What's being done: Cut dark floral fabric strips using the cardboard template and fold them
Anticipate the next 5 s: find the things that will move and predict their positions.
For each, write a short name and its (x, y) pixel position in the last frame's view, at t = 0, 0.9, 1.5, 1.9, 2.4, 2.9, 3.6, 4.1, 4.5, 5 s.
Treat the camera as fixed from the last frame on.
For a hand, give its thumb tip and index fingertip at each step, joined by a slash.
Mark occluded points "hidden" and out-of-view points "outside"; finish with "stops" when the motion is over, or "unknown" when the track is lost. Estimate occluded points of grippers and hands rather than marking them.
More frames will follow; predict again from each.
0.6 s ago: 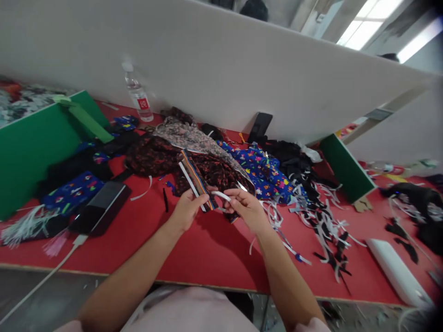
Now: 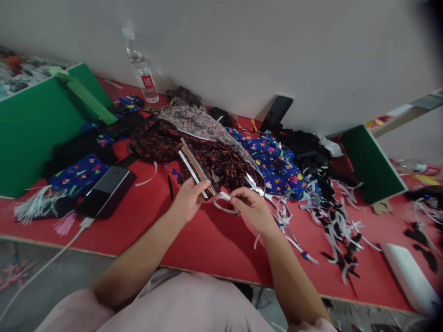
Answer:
striped cardboard template: (198, 169) (209, 173) (210, 174) (211, 174) (213, 174) (218, 173) stops
white fabric strip: (223, 203) (223, 217) (223, 218) (223, 217) (224, 217) (230, 215) (231, 221) (229, 218) (232, 216) (237, 212)
left hand: (213, 182)/(212, 179) (218, 193)/(216, 193) (217, 194)/(217, 194) (218, 195)/(216, 195) (220, 198)/(220, 194) (223, 205)/(225, 193) (228, 210)/(225, 197) stops
right hand: (232, 199)/(231, 200) (220, 205)/(221, 207) (220, 204)/(221, 205) (221, 204)/(221, 206) (222, 202)/(224, 205) (232, 203)/(229, 201) (230, 206)/(231, 209) (232, 210)/(231, 210) stops

